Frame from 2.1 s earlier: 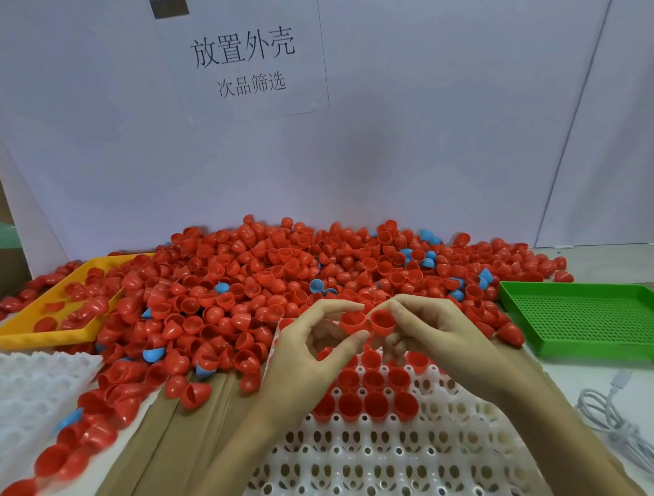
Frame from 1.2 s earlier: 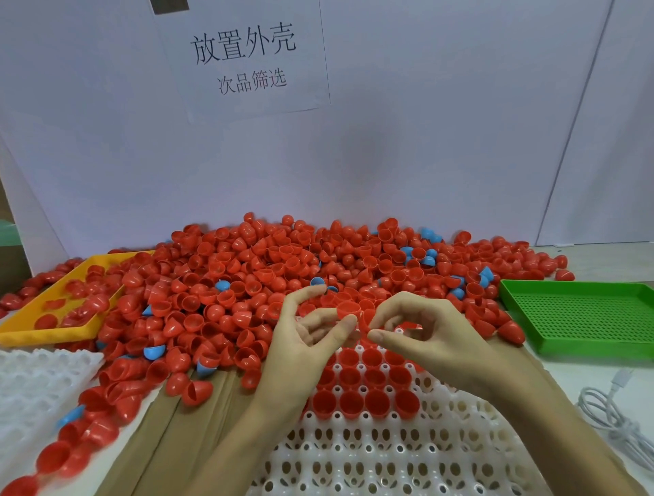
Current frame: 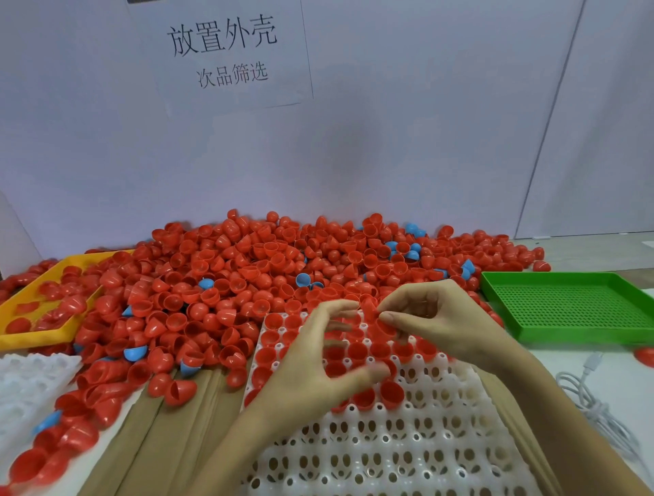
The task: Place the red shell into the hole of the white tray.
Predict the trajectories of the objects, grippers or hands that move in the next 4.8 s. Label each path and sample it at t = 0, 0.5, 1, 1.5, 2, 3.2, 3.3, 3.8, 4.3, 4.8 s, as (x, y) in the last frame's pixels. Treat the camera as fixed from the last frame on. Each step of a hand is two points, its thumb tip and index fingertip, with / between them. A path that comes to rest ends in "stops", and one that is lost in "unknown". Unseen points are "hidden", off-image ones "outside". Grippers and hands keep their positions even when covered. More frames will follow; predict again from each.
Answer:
red hinged plastic shell: (380, 321) (396, 339) (401, 365) (399, 358) stops
red hinged plastic shell: hidden hidden hidden hidden hidden (382, 264) (379, 263) (367, 289) (353, 322) (322, 313)
left hand: (391, 377)/(367, 309) (387, 400)/(376, 332) (385, 399)/(374, 330) (374, 389)/(371, 327) (353, 308)/(354, 296) (388, 272)/(389, 256) (383, 270)/(383, 255) (352, 302)/(360, 283) (352, 327)/(344, 305) (319, 310)/(348, 310)
right hand: (386, 318)/(380, 315) (398, 333)/(396, 333) (399, 360)/(397, 358) (388, 345)/(392, 348) (386, 296)/(390, 327) (393, 292)/(398, 323) (394, 291)/(400, 322) (391, 285)/(382, 276) (368, 310)/(357, 306) (364, 310)/(359, 301)

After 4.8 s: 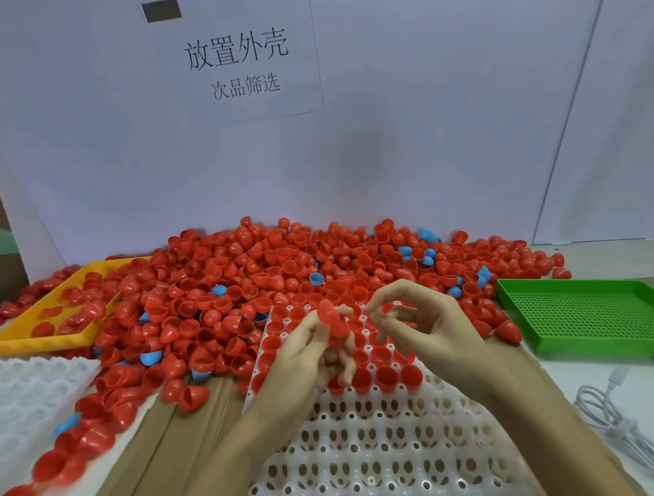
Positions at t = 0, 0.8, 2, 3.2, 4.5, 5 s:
red hinged plastic shell: (333, 320) (361, 327) (434, 371) stops
red hinged plastic shell: hidden hidden hidden (370, 274) (356, 319) (357, 322)
left hand: (329, 317)/(359, 317) (349, 315)/(375, 348) (360, 337)/(376, 366) (356, 283)/(375, 269) (349, 325)/(348, 308) (348, 322)/(342, 301)
right hand: (375, 318)/(370, 309) (374, 332)/(369, 324) (417, 312)/(428, 337) (405, 304)/(409, 332) (372, 329)/(361, 304) (367, 341)/(366, 311)

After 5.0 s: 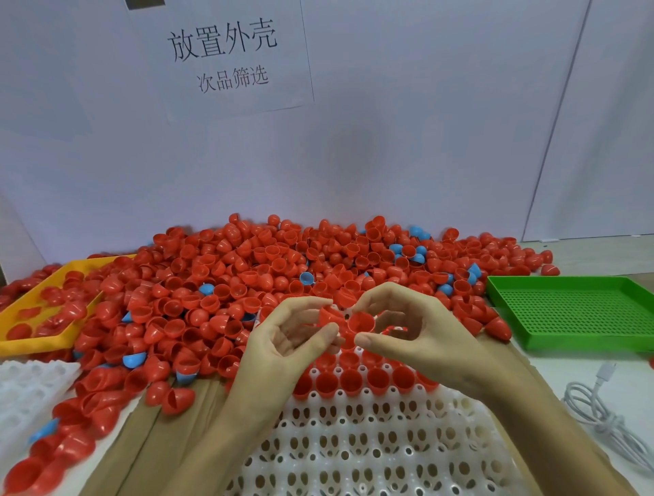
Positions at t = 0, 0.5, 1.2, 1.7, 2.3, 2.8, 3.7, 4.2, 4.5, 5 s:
red hinged plastic shell: (346, 321) (345, 334) (445, 340) (457, 368) (430, 383) stops
left hand: (337, 322)/(331, 300) (333, 325)/(343, 323) (301, 327)/(305, 324) (305, 338)/(302, 325) (302, 337)/(303, 326) stops
right hand: (356, 341)/(356, 310) (368, 321)/(357, 335) (445, 340)/(446, 338) (440, 361)/(447, 357) (348, 310)/(348, 295) (354, 303)/(343, 308) (335, 291)/(330, 284) (334, 271)/(335, 263) (365, 253)/(362, 251) (345, 292)/(340, 285)

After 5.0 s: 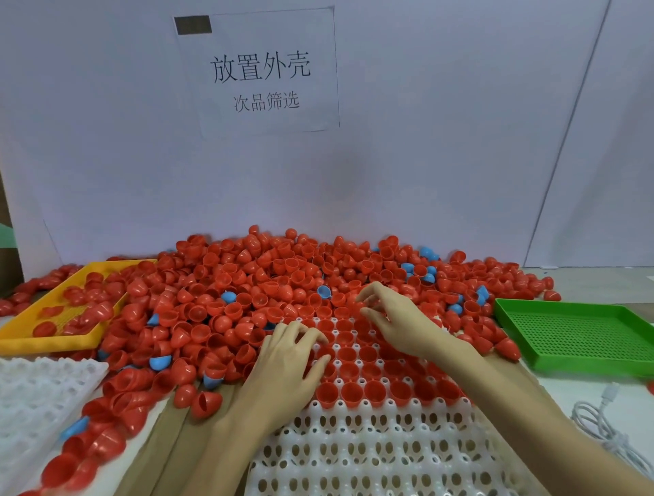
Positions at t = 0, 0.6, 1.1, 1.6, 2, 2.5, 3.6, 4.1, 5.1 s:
red hinged plastic shell: (358, 305) (373, 338) (361, 339) (362, 346) (367, 349) (358, 356) (273, 436) stops
left hand: (329, 351)/(331, 338) (343, 349)/(344, 324) (356, 336)/(359, 342) (352, 326)/(348, 332) (355, 345)/(363, 350) (353, 346)/(357, 346) (285, 425)/(280, 411) (258, 311)/(264, 304) (272, 327)/(273, 317)
right hand: (365, 307)/(360, 299) (387, 342)/(376, 332) (387, 351)/(370, 321) (385, 351)/(374, 346) (382, 356)/(377, 353) (382, 359)/(366, 345) (404, 337)/(388, 338) (408, 334)/(394, 337) (410, 331)/(395, 334)

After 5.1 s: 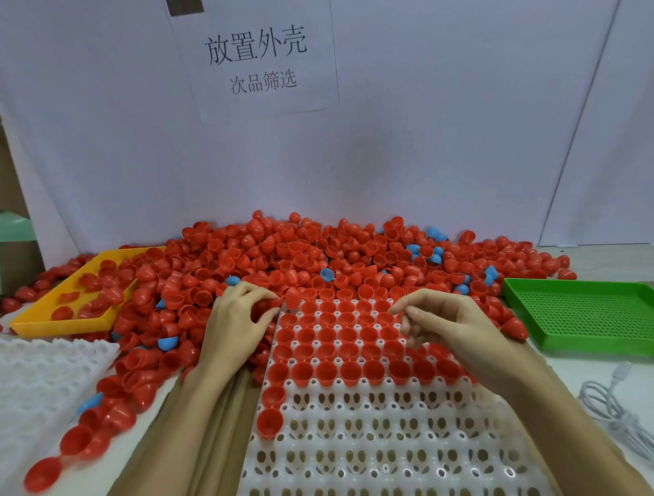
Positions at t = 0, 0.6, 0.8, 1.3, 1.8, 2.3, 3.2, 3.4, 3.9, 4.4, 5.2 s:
red hinged plastic shell: hidden hidden hidden (296, 270) (316, 256) (369, 330) (347, 319) (350, 337) (369, 343) (305, 388) (301, 417)
left hand: (274, 309)/(274, 300) (277, 295)/(277, 290) (271, 264)/(275, 255) (294, 276)/(296, 274) (309, 268)/(311, 265) (370, 347)/(359, 318) (339, 317)/(362, 336) (343, 311)/(361, 352) (323, 302)/(338, 330) (278, 306)/(278, 326) (284, 308)/(287, 323)
right hand: (409, 310)/(393, 313) (408, 309)/(393, 312) (410, 308)/(395, 310) (411, 307)/(396, 311) (410, 308)/(395, 309) (385, 340)/(370, 310) (380, 336)/(365, 315) (374, 347)/(359, 317) (371, 350)/(371, 343) (316, 384)/(305, 377) (341, 334)/(339, 345)

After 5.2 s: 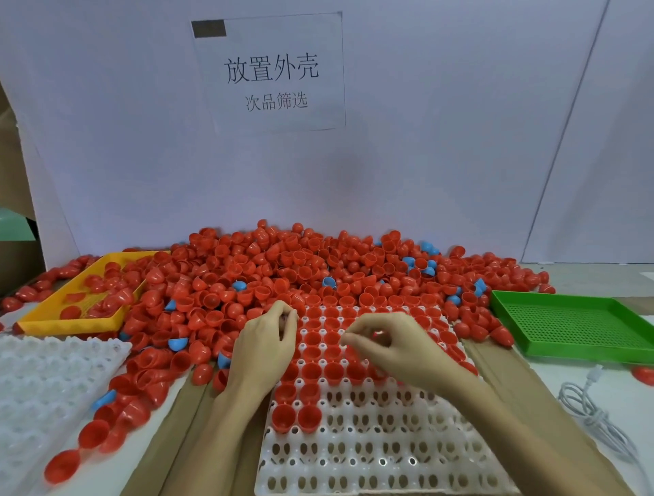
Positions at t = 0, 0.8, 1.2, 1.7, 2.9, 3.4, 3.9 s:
red hinged plastic shell: hidden hidden (326, 295) (361, 312) (367, 324) (381, 315) (378, 316)
left hand: (294, 312)/(296, 325) (309, 287)/(308, 296) (321, 284)/(316, 293) (357, 299)/(357, 313) (383, 334)/(374, 315) (390, 331)/(381, 306) (394, 332)/(377, 309)
right hand: (350, 336)/(348, 346) (428, 280)/(412, 292) (429, 282)/(413, 294) (395, 312)/(387, 292) (388, 319)/(378, 304) (388, 320)/(384, 304) (390, 319)/(389, 299)

